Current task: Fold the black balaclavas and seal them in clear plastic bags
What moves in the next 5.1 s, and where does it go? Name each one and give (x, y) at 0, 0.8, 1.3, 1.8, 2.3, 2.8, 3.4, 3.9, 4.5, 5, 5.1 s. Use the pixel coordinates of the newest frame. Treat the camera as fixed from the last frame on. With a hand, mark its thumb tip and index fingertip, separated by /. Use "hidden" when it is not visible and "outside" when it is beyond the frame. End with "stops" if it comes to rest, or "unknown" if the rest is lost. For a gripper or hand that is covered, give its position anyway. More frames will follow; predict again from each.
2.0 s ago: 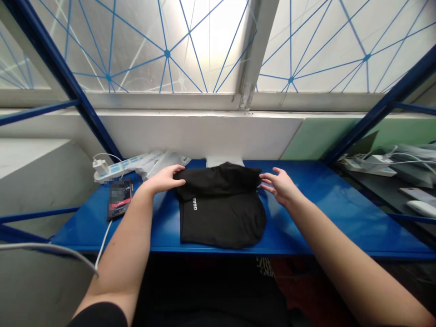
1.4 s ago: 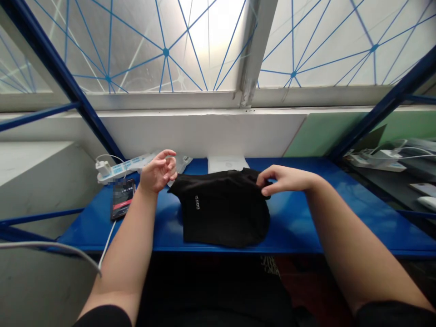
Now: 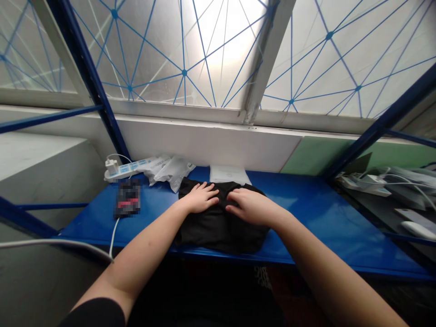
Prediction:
frosted plastic zip bag: (159, 168) (159, 169) (188, 157) (208, 182) (210, 181) (212, 182) (217, 177) (218, 179) (216, 177) (219, 178) (219, 178)
left hand: (218, 200)/(219, 192) (149, 166)/(145, 167) (173, 165)/(173, 167) (190, 171)/(191, 172) (195, 172)/(190, 165) (203, 176)/(200, 177) (207, 181)/(211, 178) (212, 186)/(217, 186) (195, 170)/(196, 173) (211, 185)/(215, 183) (211, 185)/(215, 183)
right hand: (228, 210)/(228, 206) (206, 198)/(206, 187) (215, 183)/(218, 169) (222, 179)/(223, 177) (229, 175)/(229, 177) (216, 192)/(218, 174) (225, 179)/(222, 179) (215, 189)/(211, 187) (235, 174)/(235, 174) (219, 185)/(221, 189) (220, 185)/(221, 189)

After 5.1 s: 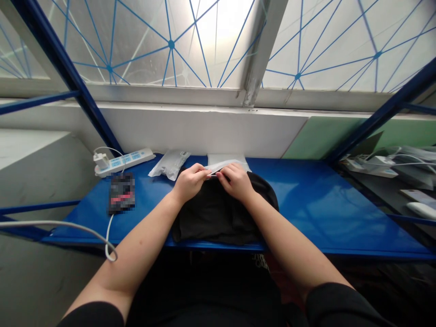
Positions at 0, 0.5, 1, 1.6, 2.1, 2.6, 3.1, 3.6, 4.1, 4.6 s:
frosted plastic zip bag: (216, 168) (217, 171) (203, 166) (199, 155) (217, 163) (226, 162) (224, 159) (227, 159) stops
black balaclava: hidden hidden (214, 174) (207, 204) (207, 204) (207, 204) (207, 204) (207, 204) (199, 195) (200, 178)
left hand: (209, 175)/(213, 173) (213, 181)/(219, 178) (191, 170)/(197, 168) (182, 159)/(179, 157) (196, 170)/(203, 167) (202, 170)/(203, 172) (206, 174)/(205, 177) (206, 172)/(205, 175) (204, 170)/(205, 175) (198, 164)/(199, 169)
right hand: (219, 175)/(219, 179) (220, 180)/(216, 171) (221, 180)/(215, 168) (223, 183)/(218, 183) (235, 161)/(231, 165) (239, 164)/(248, 152) (219, 165)/(226, 159) (215, 163)/(225, 155) (189, 201)/(200, 180) (201, 171)/(200, 171)

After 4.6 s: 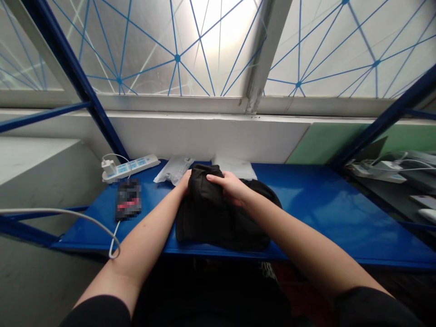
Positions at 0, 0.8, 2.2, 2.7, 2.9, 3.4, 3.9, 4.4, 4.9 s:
black balaclava: (205, 184) (213, 185) (228, 181) (232, 202) (232, 203) (227, 205) (227, 210) stops
frosted plastic zip bag: (173, 170) (173, 170) (173, 170) (173, 170) (173, 170) (173, 170) (177, 168) (215, 177) (217, 171)
left hand: (202, 170)/(204, 175) (201, 173)/(204, 172) (190, 164)/(189, 163) (211, 190)/(210, 176) (212, 196)/(211, 180) (206, 182)/(207, 173) (177, 169)/(167, 169) (204, 182)/(203, 172) (201, 168)/(193, 163)
right hand: (206, 178)/(205, 178) (228, 175)/(229, 165) (261, 172)/(259, 170) (247, 181)/(252, 183) (241, 180)/(248, 181) (217, 185)/(214, 175) (219, 185)/(215, 175) (221, 181)/(217, 177) (230, 170)/(225, 170)

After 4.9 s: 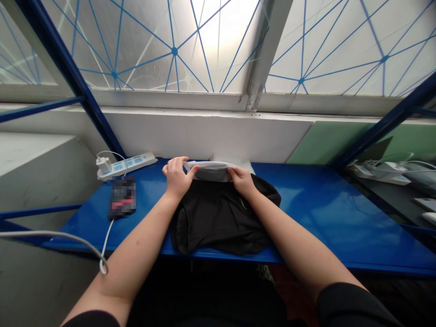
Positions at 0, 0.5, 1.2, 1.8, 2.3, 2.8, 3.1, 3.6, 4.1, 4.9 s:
left hand: (197, 167)/(189, 162) (204, 173)/(201, 175) (207, 175)/(208, 179) (182, 161)/(182, 163) (182, 161)/(182, 163) (182, 161)/(182, 163) (182, 161)/(182, 163) (183, 162)/(183, 163) (183, 162)/(183, 163) (187, 164)/(186, 164)
right hand: (228, 169)/(223, 169) (222, 176)/(223, 161) (217, 178)/(213, 179) (228, 169)/(243, 149) (248, 173)/(251, 173) (240, 167)/(251, 150) (249, 169)/(250, 158) (242, 167)/(247, 165) (245, 167)/(245, 166) (239, 172)/(251, 176)

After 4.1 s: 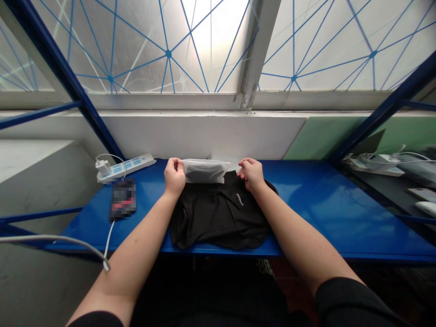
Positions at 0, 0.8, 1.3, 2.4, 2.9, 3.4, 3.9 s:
frosted plastic zip bag: (205, 171) (207, 172) (209, 177) (214, 181) (214, 173) (215, 176) (197, 167)
left hand: (181, 162)/(182, 163) (185, 164)/(184, 164) (204, 174)/(204, 172) (216, 194)/(223, 197) (195, 163)/(202, 168) (202, 169)/(207, 170) (182, 167)/(189, 161)
right hand: (242, 165)/(242, 163) (237, 170)/(248, 173) (218, 177)/(213, 177) unknown

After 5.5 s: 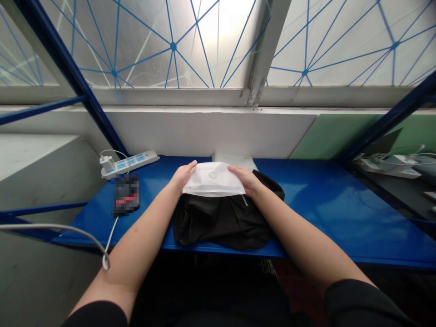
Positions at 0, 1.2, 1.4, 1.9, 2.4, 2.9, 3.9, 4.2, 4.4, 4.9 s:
frosted plastic zip bag: (213, 180) (234, 164) (237, 162) (232, 164) (234, 163) (240, 160) stops
black balaclava: (201, 207) (201, 207) (201, 207) (201, 207) (201, 207) (212, 198) (212, 197) (210, 197) (209, 196) (235, 177)
right hand: (227, 166)/(225, 169) (258, 166)/(261, 160) (264, 161)/(263, 155) (230, 174)/(231, 165) (234, 168)/(236, 164) (217, 192)/(211, 178) (216, 194)/(229, 194) (213, 207)/(217, 188) (212, 210)/(214, 197) (237, 176)/(235, 169)

